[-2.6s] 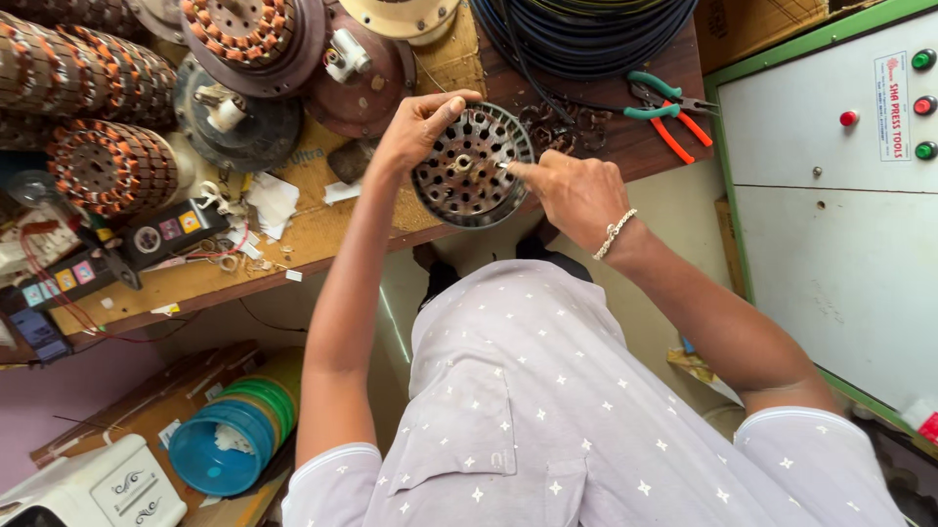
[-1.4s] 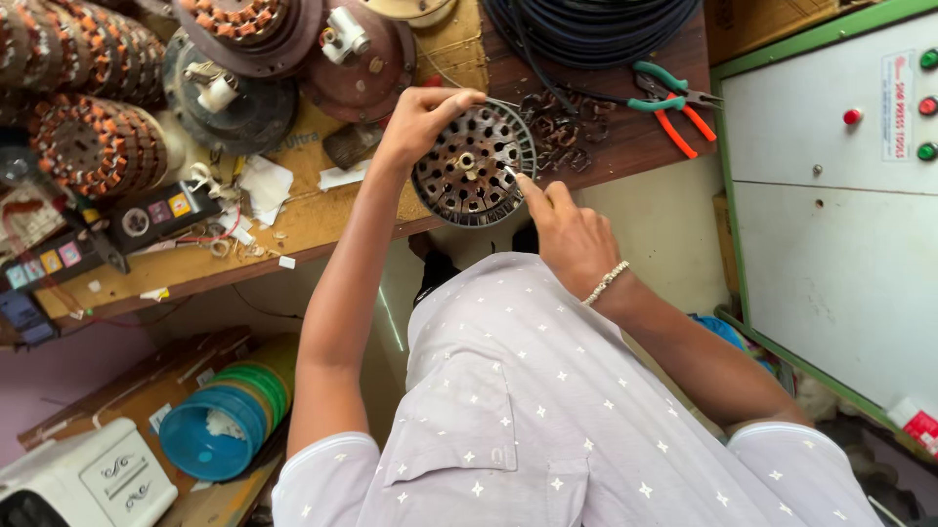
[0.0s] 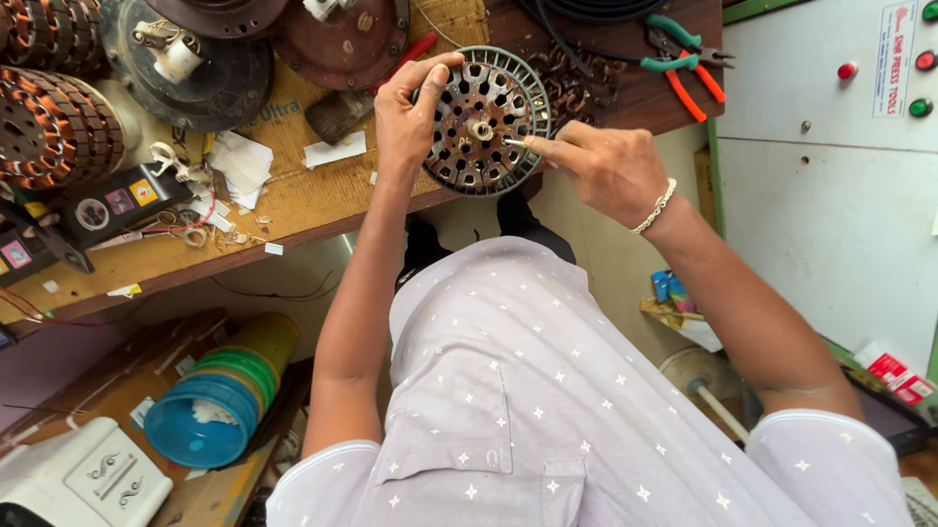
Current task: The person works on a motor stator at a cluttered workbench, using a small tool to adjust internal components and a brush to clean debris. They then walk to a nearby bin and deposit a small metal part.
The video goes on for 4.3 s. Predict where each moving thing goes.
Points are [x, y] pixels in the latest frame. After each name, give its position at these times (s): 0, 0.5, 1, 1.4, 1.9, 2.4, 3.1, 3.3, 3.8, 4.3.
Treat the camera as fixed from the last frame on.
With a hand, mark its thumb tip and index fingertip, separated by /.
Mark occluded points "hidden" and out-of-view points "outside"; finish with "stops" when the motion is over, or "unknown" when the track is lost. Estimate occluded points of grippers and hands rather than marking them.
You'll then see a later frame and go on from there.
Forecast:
round slotted metal stator with shaft: [478, 130] [478, 133] [484, 130] [504, 128] [423, 144] [420, 146] [419, 141] [420, 139] [424, 143] [419, 138]
small yellow-handled screwdriver: [529, 146] [526, 150] [531, 153] [552, 158] [473, 164] [465, 175] [470, 174] [464, 163] [466, 151] [458, 148]
left hand: [445, 70]/[455, 59] [446, 72]/[454, 61] [467, 64]/[475, 58] [498, 65]/[505, 55] [399, 83]/[405, 76] [401, 77]/[406, 69] [400, 72]/[404, 64] [401, 75]/[405, 64] stops
right hand: [554, 160]/[527, 143] [545, 165]/[523, 145] [557, 167]/[530, 138] [578, 179]/[555, 151] [502, 190]/[478, 154] [481, 195]/[461, 163] [489, 191]/[472, 167] [484, 178]/[467, 159] [495, 147]/[460, 147] [497, 148]/[452, 149]

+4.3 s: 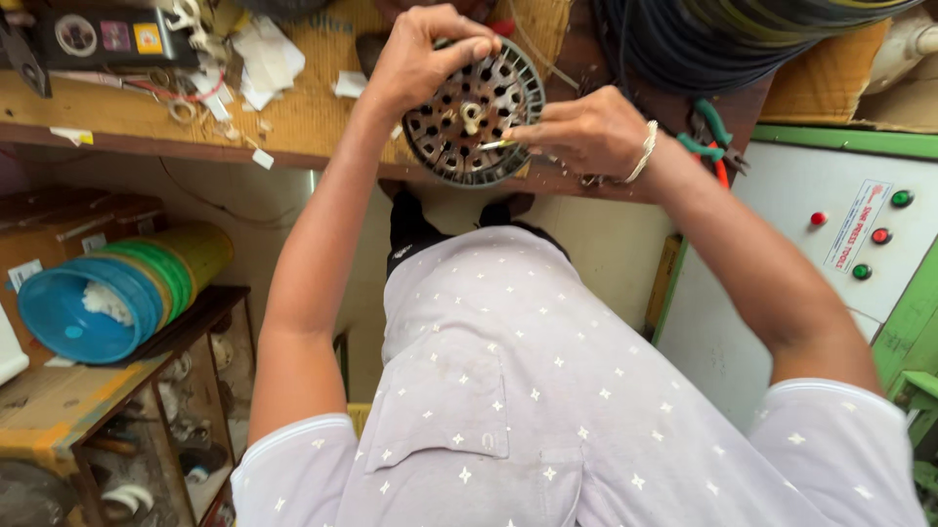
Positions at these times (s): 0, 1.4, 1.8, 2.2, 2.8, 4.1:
small yellow-handled screwdriver: [507, 142] [531, 154] [531, 164] [524, 163] [529, 155] [545, 159]
left hand: [486, 54]/[489, 44] [448, 43]/[454, 42] [434, 46]/[441, 44] [457, 41]/[468, 38] [459, 45]/[471, 44] [454, 157]/[475, 120]
right hand: [541, 158]/[502, 140] [538, 172]/[532, 140] [535, 186]/[532, 157] [527, 183]/[525, 152] [532, 174]/[526, 148] [564, 160]/[548, 152]

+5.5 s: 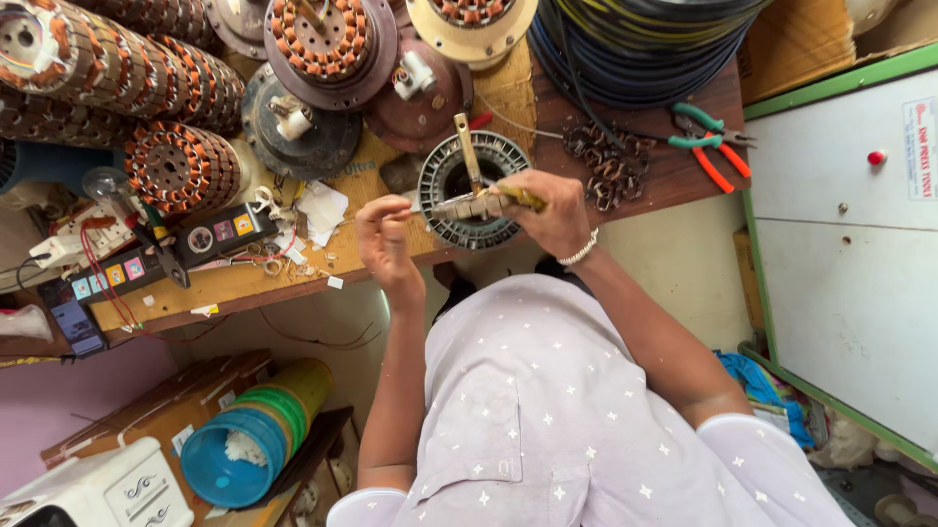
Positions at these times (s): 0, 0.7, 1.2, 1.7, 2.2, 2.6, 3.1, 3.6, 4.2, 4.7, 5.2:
round slotted metal stator with shaft: [473, 205] [458, 181] [463, 180] [461, 181] [461, 182] [464, 181] [464, 181] [465, 176] [468, 177] [464, 176] [460, 180]
small yellow-handled screwdriver: [513, 195] [492, 208] [490, 214] [485, 219] [485, 218] [490, 221] [484, 215] [519, 245] [489, 218] [509, 210] [482, 213]
left hand: [400, 216]/[399, 196] [448, 205]/[429, 176] [465, 193]/[451, 171] [461, 191]/[449, 172] [462, 196]/[449, 176] [465, 189]/[451, 175] [463, 190]/[453, 181] [456, 194]/[446, 175] [459, 195]/[450, 171] [456, 187]/[445, 172] [462, 193]/[450, 165]
right hand: [493, 207]/[495, 185] [479, 213]/[487, 192] [475, 215]/[474, 192] [467, 223]/[470, 197] [469, 223]/[471, 200] [472, 223]/[470, 200] [470, 220]/[471, 199] [502, 245]/[497, 225] [478, 223]/[480, 203] [499, 215]/[496, 201] [467, 216]/[468, 198]

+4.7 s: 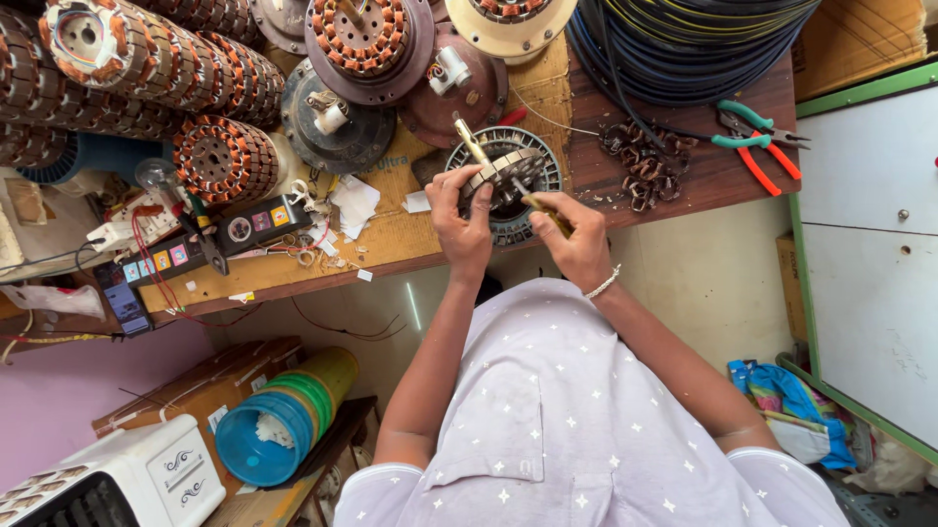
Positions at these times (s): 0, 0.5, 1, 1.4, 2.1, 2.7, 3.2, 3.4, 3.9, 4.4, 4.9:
round slotted metal stator with shaft: [498, 174] [498, 176] [499, 179] [504, 176] [504, 175] [497, 175] [499, 177] [500, 176] [510, 193] [522, 215] [514, 191]
small yellow-handled screwdriver: [544, 209] [515, 212] [516, 214] [513, 214] [525, 210] [551, 258] [540, 211] [535, 211] [574, 192] [573, 198] [591, 200]
left hand: [490, 185]/[480, 169] [496, 191]/[485, 163] [497, 195]/[487, 165] [496, 190]/[490, 164] [491, 194]/[486, 165] [483, 187]/[484, 164] [480, 194]/[477, 175] [486, 202]/[478, 179] [508, 213]/[507, 191] [522, 243]/[489, 190] [504, 200]/[498, 164]
right hand: [533, 214]/[530, 199] [500, 215]/[502, 196] [500, 219]/[501, 203] [502, 218]/[503, 202] [510, 220]/[518, 203] [536, 241]/[525, 230] [542, 215]/[539, 193] [532, 217]/[534, 196] [578, 205]/[568, 194] [580, 204]/[574, 195] [598, 209]/[591, 200]

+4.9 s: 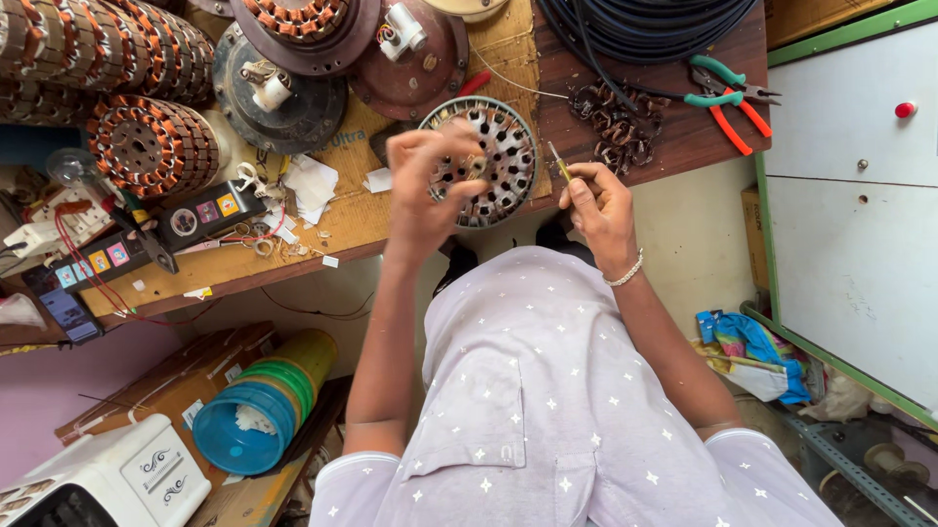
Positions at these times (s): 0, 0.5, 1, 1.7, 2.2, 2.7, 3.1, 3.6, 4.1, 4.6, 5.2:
round slotted metal stator with shaft: [484, 167] [479, 161] [470, 160] [490, 150] [489, 142] [492, 140] [494, 143] [498, 142] [483, 158] [471, 159] [479, 150]
small yellow-handled screwdriver: [566, 173] [551, 192] [501, 209] [465, 204] [464, 195] [463, 196] [474, 198] [474, 192] [567, 192] [565, 204] [472, 200]
left hand: [473, 183]/[464, 141] [340, 175]/[379, 171] [440, 136]/[434, 112] [450, 127]/[425, 71] [452, 129]/[396, 67] [451, 128]/[394, 68] [455, 125]/[387, 68] [453, 120]/[385, 62] [499, 169]/[506, 140] [477, 162]/[481, 135] [438, 123]/[419, 84]
right hand: [573, 182]/[565, 173] [549, 200]/[548, 173] [499, 218]/[494, 187] [464, 212]/[463, 194] [472, 211]/[467, 191] [477, 212]/[467, 194] [483, 207]/[471, 191] [479, 201]/[475, 184] [581, 191]/[569, 190] [558, 208]/[555, 182] [478, 212]/[470, 200]

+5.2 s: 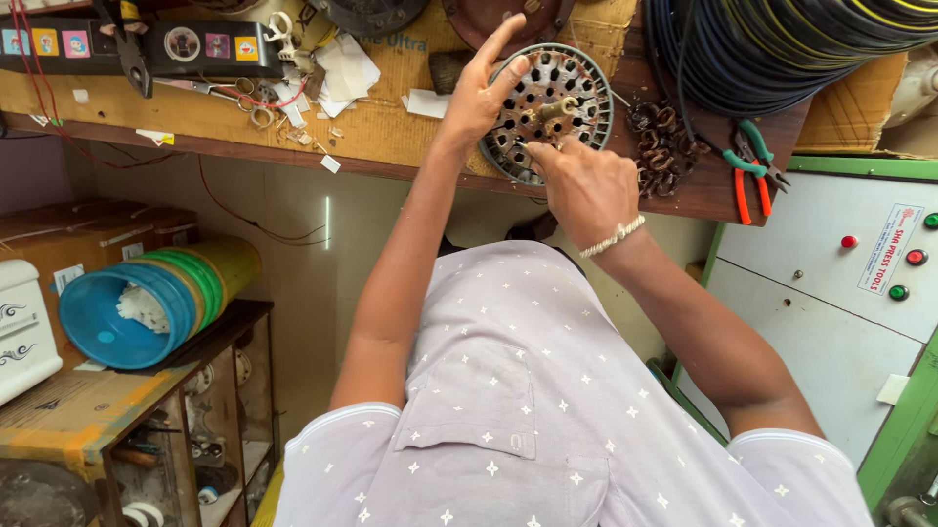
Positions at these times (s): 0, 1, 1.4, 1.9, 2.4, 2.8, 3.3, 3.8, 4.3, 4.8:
left hand: [527, 63]/[520, 18] [511, 49]/[516, 18] [514, 48]/[530, 40] [513, 50]/[528, 41] [508, 48]/[519, 31] [512, 44]/[525, 29] [511, 49]/[523, 37] [510, 48]/[521, 36] [509, 44]/[521, 33] [506, 48]/[514, 26]

